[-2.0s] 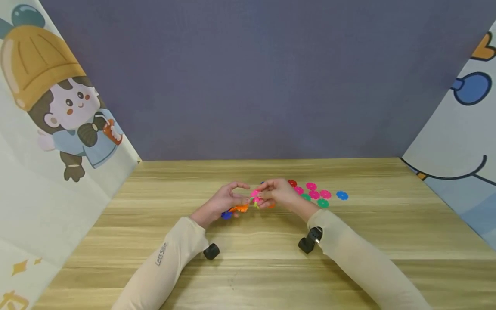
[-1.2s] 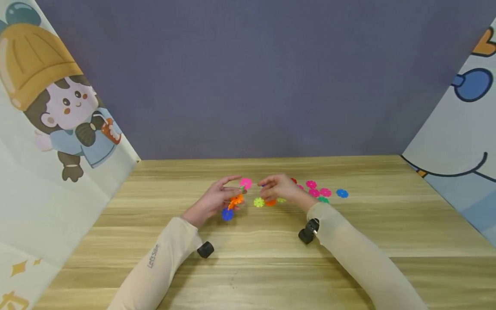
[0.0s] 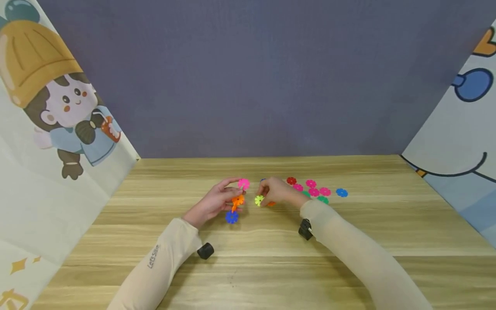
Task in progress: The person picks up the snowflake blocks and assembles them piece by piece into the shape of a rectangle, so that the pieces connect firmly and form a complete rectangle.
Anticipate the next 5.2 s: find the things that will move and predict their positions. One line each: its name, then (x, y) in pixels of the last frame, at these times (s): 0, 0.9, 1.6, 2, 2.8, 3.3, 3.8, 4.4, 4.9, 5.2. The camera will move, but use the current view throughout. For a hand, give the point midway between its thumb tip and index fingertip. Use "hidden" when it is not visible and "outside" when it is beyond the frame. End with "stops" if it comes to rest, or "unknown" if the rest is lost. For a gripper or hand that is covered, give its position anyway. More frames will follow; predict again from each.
yellow-green snowflake block: (259, 201) (264, 190) (265, 189) (265, 191) (263, 195) (262, 193) (262, 193) (260, 188) (257, 184) (256, 184)
left hand: (243, 186) (246, 191) (253, 193) (255, 195) (255, 198) (255, 198) (256, 197) (253, 193) (251, 191) (250, 190)
right hand: (262, 203) (268, 190) (271, 190) (271, 191) (271, 195) (270, 194) (269, 192) (270, 190) (275, 198) (274, 203)

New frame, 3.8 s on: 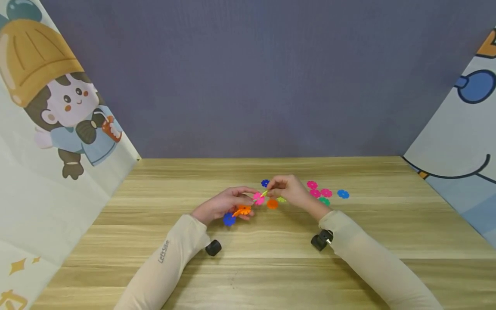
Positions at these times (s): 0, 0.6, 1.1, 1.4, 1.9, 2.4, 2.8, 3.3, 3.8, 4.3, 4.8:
yellow-green snowflake block: (263, 194) (261, 189) (258, 185) (256, 185) (254, 184) (250, 188) (250, 189) (253, 193) (255, 196) stops
orange snowflake block: (273, 204) (273, 204) (273, 204) (274, 201) (275, 201) (273, 206) (271, 201) (268, 192) (266, 192) (264, 194) (263, 196)
right hand: (270, 193) (271, 191) (276, 199) (275, 204) (277, 205) (276, 207) (274, 199) (272, 190) (271, 189) (268, 192) (267, 194)

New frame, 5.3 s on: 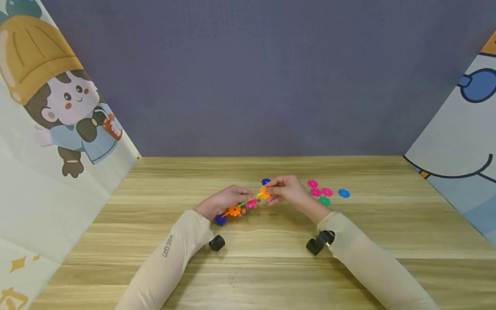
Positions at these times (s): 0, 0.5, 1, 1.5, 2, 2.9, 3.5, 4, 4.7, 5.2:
multicolored snowflake block chain: (238, 209) (241, 206) (242, 207) (242, 205) (240, 203) (241, 205) (242, 206) (249, 206) stops
yellow-green snowflake block: (258, 196) (259, 193) (257, 192) (252, 186) (247, 183) (248, 185) (249, 187) (251, 187) stops
orange snowflake block: (264, 193) (265, 188) (263, 185) (255, 177) (249, 175) (250, 176) stops
left hand: (258, 201) (259, 197) (260, 195) (255, 187) (251, 181) (252, 179) (251, 177) (253, 178) (256, 178) (257, 178)
right hand: (268, 190) (268, 185) (271, 181) (276, 178) (271, 180) (267, 184) (271, 181) (273, 179) (269, 181) (268, 182)

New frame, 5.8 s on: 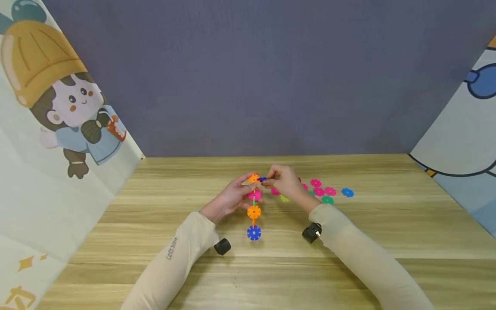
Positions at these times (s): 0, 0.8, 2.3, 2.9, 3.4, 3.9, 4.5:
pink snowflake block: (275, 192) (275, 192) (280, 188) (280, 187) (282, 182) (278, 179) (274, 181)
right hand: (268, 182) (275, 180) (283, 189) (284, 185) (285, 179) (283, 177) (279, 179)

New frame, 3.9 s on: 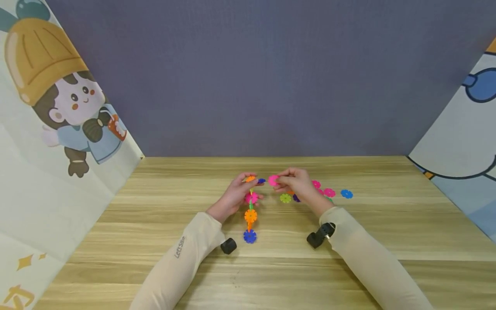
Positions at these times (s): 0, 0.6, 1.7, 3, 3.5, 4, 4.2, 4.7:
pink snowflake block: (274, 181) (270, 182) (270, 185) (267, 184) stops
yellow-green snowflake block: (286, 198) (286, 198) (286, 198) (284, 198) (286, 197) (285, 198) (283, 194) (279, 187)
right hand: (279, 179) (276, 181) (274, 182) (286, 196) (288, 201) (291, 197) (290, 193) (285, 187)

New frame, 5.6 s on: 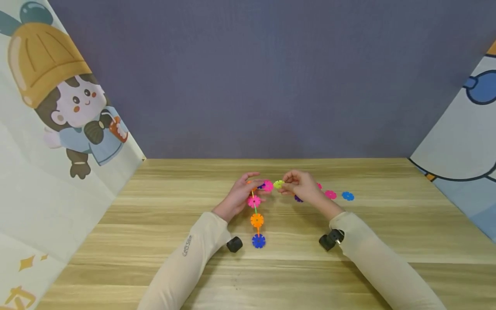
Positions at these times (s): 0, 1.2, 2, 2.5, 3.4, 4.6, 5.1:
yellow-green snowflake block: (253, 194) (258, 200) (252, 201) (252, 206) stops
orange snowflake block: (250, 184) (257, 195) (251, 197) (248, 200) stops
dark blue snowflake block: (261, 186) hidden hidden (254, 194) stops
yellow-green snowflake block: (279, 184) (278, 184) (271, 184) (267, 182) (263, 180) (266, 182) (267, 183)
orange snowflake block: (292, 190) (292, 190) (293, 187) (293, 188) (284, 181) (273, 178) (272, 180)
right hand: (285, 185) (285, 184) (293, 187) (293, 191) (287, 180) (276, 175) (276, 176)

